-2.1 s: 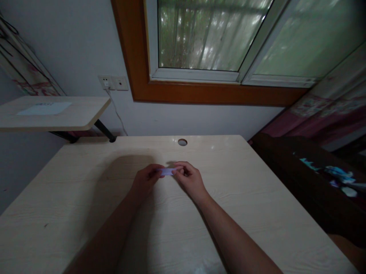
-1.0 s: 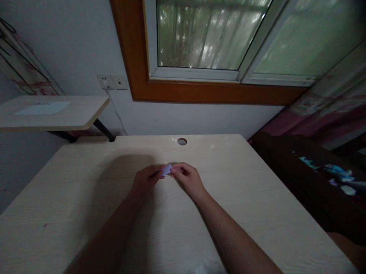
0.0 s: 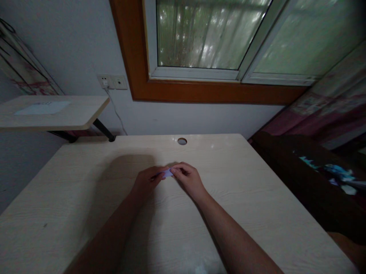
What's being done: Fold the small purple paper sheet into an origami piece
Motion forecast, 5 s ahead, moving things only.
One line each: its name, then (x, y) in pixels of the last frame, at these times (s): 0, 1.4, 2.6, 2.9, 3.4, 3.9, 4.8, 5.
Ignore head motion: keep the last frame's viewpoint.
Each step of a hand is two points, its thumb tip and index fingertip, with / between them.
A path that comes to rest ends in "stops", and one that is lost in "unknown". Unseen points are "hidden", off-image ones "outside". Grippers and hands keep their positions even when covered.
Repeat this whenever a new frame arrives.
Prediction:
right hand: (173, 171)/(171, 170) (169, 176)/(170, 169) (173, 170)/(173, 162) (172, 172)/(173, 162) (171, 173)/(172, 163) (173, 171)/(173, 164) (174, 169)/(173, 171) (174, 169)/(173, 171)

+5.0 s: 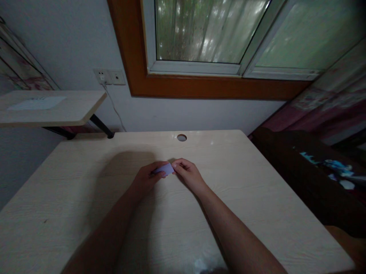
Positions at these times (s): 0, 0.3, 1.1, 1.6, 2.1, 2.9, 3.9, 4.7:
left hand: (165, 173)/(167, 164) (165, 174)/(168, 165) (163, 172)/(164, 160) (164, 172)/(164, 160) (163, 169)/(161, 157) (165, 174)/(164, 159) (162, 169)/(159, 156) (161, 170)/(163, 162)
right hand: (173, 165)/(172, 168) (173, 165)/(171, 168) (167, 174)/(168, 176) (169, 173)/(171, 176) (174, 165)/(174, 166) (168, 173)/(170, 177) (171, 168)/(171, 171) (171, 169)/(170, 171)

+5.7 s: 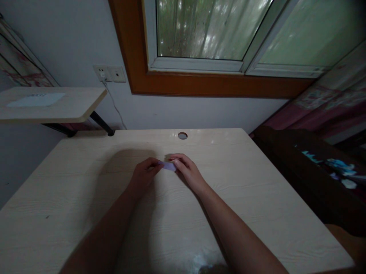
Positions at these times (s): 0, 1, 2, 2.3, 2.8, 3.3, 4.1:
right hand: (175, 161)/(171, 158) (169, 171)/(171, 175) (169, 170)/(168, 171) (171, 170)/(169, 172) (178, 163)/(175, 162) (171, 171)/(170, 174) (175, 167)/(175, 170)

